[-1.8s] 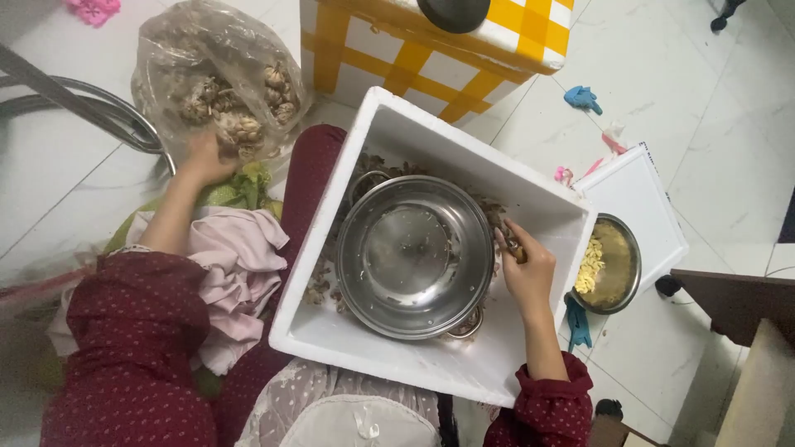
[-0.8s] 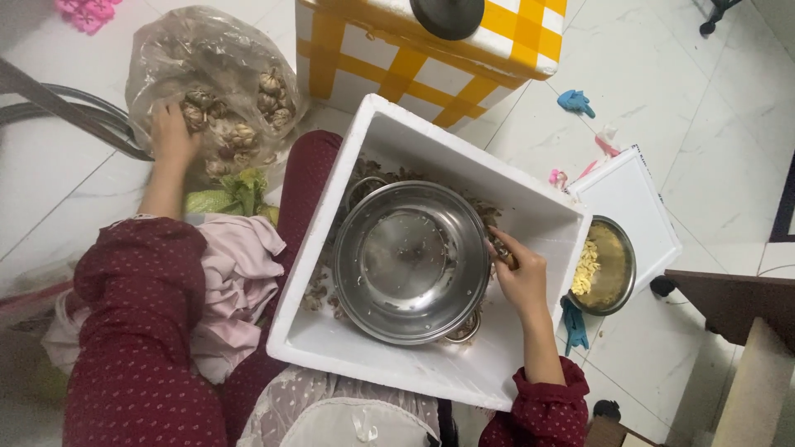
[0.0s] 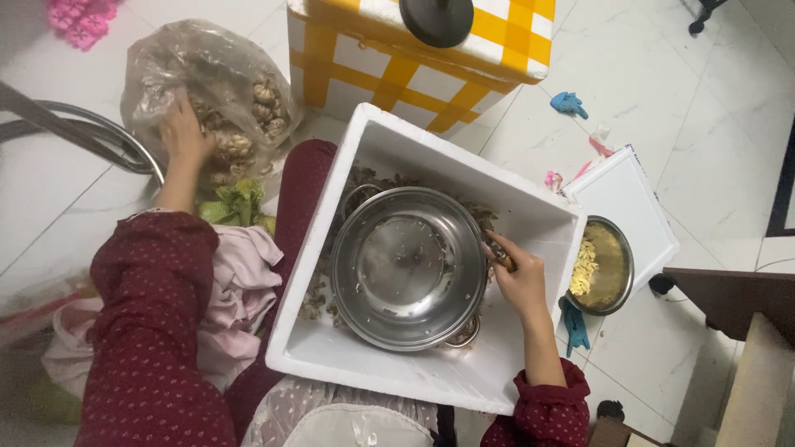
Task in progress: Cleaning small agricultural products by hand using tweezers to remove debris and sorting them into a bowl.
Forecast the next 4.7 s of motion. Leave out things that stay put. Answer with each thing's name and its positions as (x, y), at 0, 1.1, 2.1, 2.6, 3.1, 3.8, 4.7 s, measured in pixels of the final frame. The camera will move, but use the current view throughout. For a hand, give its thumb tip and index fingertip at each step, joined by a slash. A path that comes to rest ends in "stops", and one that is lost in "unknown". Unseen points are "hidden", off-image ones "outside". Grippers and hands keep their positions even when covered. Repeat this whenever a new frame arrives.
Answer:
small wooden-handled knife: (501, 257) (504, 254) (504, 257) (501, 254) (501, 261) (495, 263) (479, 265)
left hand: (208, 131)/(183, 92) (206, 147)/(188, 114) (221, 141)/(221, 121) (218, 141)/(221, 123) (226, 150)/(224, 130) (243, 110)/(248, 94) (405, 269)/(405, 271)
right hand: (493, 260)/(488, 233) (493, 256)/(492, 233) (497, 263)/(493, 236) (498, 264)/(493, 237) (497, 269)/(492, 241) (495, 274)/(489, 239) (476, 269)/(475, 244)

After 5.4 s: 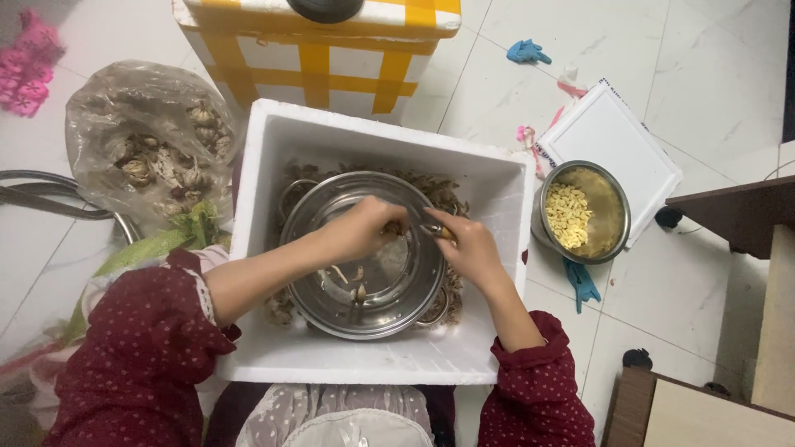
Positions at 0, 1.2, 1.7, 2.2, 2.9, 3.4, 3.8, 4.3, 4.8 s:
small wooden-handled knife: (439, 231) (443, 228) (442, 226) (437, 227) (438, 213) (420, 209) (421, 200) (413, 206) (404, 213)
left hand: (393, 236)/(405, 226) (338, 174)/(347, 161) (366, 264)/(381, 262) (357, 290)/(358, 278) (398, 206)/(409, 192) (399, 205)/(407, 193) (401, 191)/(409, 172) (399, 184)/(407, 177) (386, 205)/(394, 195)
right hand: (439, 239)/(429, 209) (440, 236)/(433, 210) (440, 236)/(433, 210) (439, 239)/(433, 213) (441, 205)/(438, 170) (427, 210)/(416, 181) (428, 210)/(423, 178) (421, 213)/(416, 183) (412, 217)/(404, 189)

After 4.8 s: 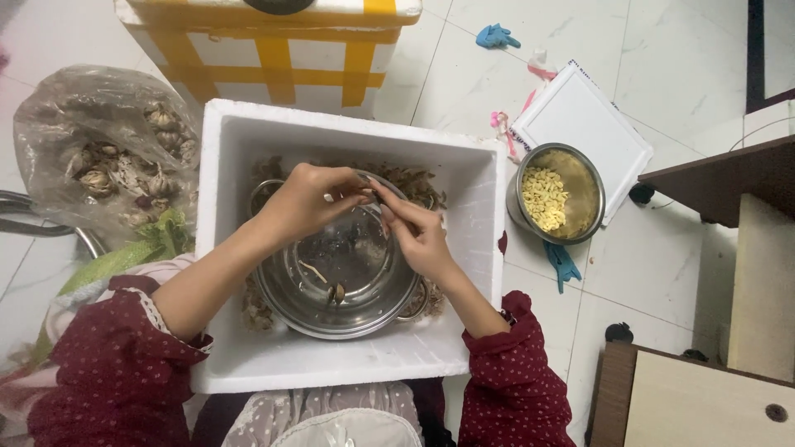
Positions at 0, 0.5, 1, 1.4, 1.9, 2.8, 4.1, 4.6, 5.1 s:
small wooden-handled knife: (380, 207) (377, 208) (380, 211) (379, 210) (388, 205) (395, 201) (385, 199) hidden hidden
left hand: (360, 200)/(368, 189) (365, 193)/(366, 190) (370, 185)/(372, 186) (370, 195)/(374, 185) (373, 199)/(375, 187) (374, 191)/(378, 185) (361, 190)/(367, 158) (360, 198)/(376, 183) (361, 199)/(374, 186)
right hand: (389, 211)/(378, 182) (388, 205)/(375, 174) (396, 199)/(382, 175) (394, 203)/(382, 177) (400, 198)/(388, 174) (407, 198)/(395, 172) (395, 207)/(386, 173) (402, 207)/(382, 178) (402, 210)/(380, 182)

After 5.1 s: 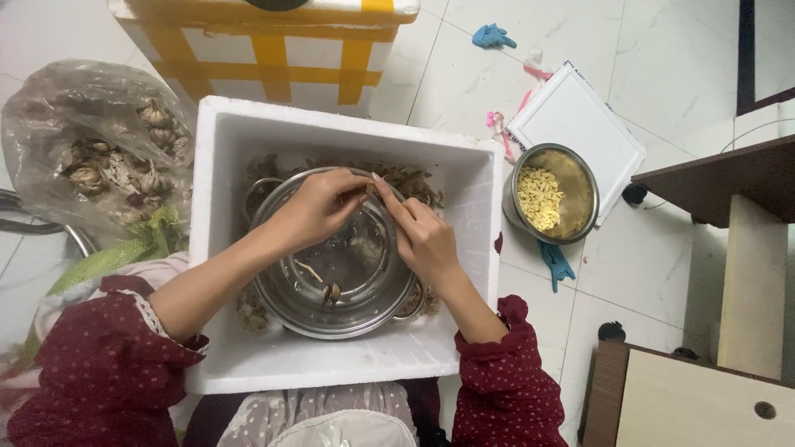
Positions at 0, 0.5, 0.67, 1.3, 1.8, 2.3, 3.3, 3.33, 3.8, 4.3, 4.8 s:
left hand: (358, 199)/(370, 186) (355, 205)/(366, 191) (355, 204)/(365, 191) (359, 206)/(367, 189) (368, 198)/(364, 189) (369, 195)/(368, 186) (366, 181)/(366, 176) (367, 184)/(366, 178) (370, 197)/(369, 193) (362, 205)/(364, 198) (357, 198)/(358, 188)

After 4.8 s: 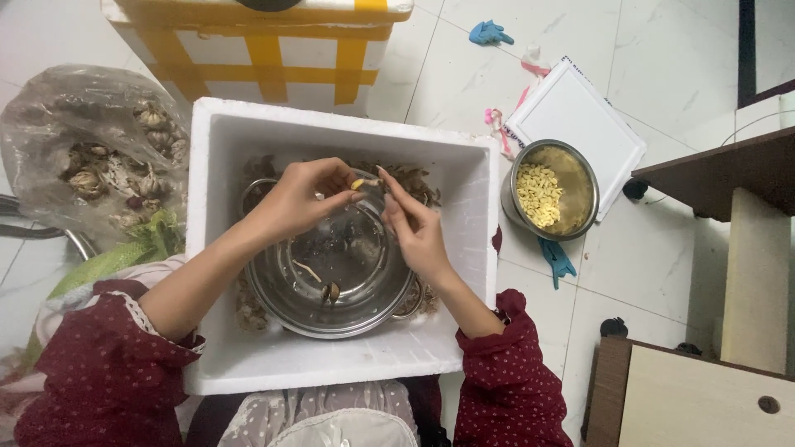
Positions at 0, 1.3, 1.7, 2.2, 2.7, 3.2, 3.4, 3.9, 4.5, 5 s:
small wooden-handled knife: (380, 201) (371, 209) (376, 206) (375, 210) (377, 209) (375, 206) (385, 207) (367, 209) (365, 209) (403, 212)
garlic clove: (358, 184) (359, 190) (364, 190) (365, 185) (360, 189) (363, 193) (360, 192) (358, 194) (354, 195) (364, 201)
right hand: (392, 201)/(383, 171) (382, 210)/(370, 182) (387, 204)/(377, 178) (390, 201)/(380, 170) (394, 197)/(383, 171) (384, 205)/(374, 171) (393, 198)/(384, 179) (374, 213)/(367, 179) (374, 216)/(365, 186) (388, 203)/(382, 200)

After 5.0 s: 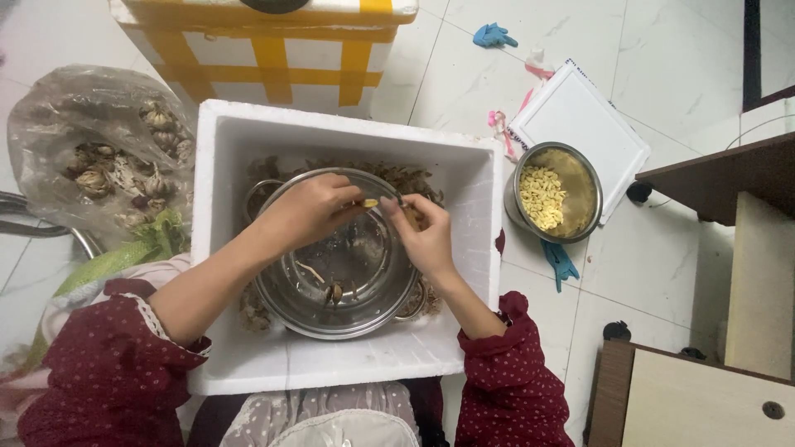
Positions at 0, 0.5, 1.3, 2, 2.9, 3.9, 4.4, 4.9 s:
small wooden-handled knife: (407, 214) (402, 216) (417, 213) (508, 203) (483, 217) (383, 280) (350, 285) (402, 222)
garlic clove: (369, 202) (373, 211) (386, 208) (471, 186) hidden hidden hidden hidden
garlic clove: (337, 292) (337, 292) (337, 292) (337, 292) (337, 292) (334, 298) (341, 284) (371, 216)
left hand: (355, 208)/(359, 203) (361, 222)/(371, 214) (352, 221)/(352, 218) (360, 212)/(357, 209) (357, 205)/(360, 197) (355, 201)/(354, 195) (353, 204)/(357, 195) (354, 242)/(372, 216)
right hand: (392, 204)/(386, 202) (373, 212)/(376, 208) (387, 210)/(390, 202) (475, 181)/(479, 175) (453, 204)/(453, 187) (340, 302)/(335, 294) (342, 297)/(354, 300) (374, 222)/(374, 215)

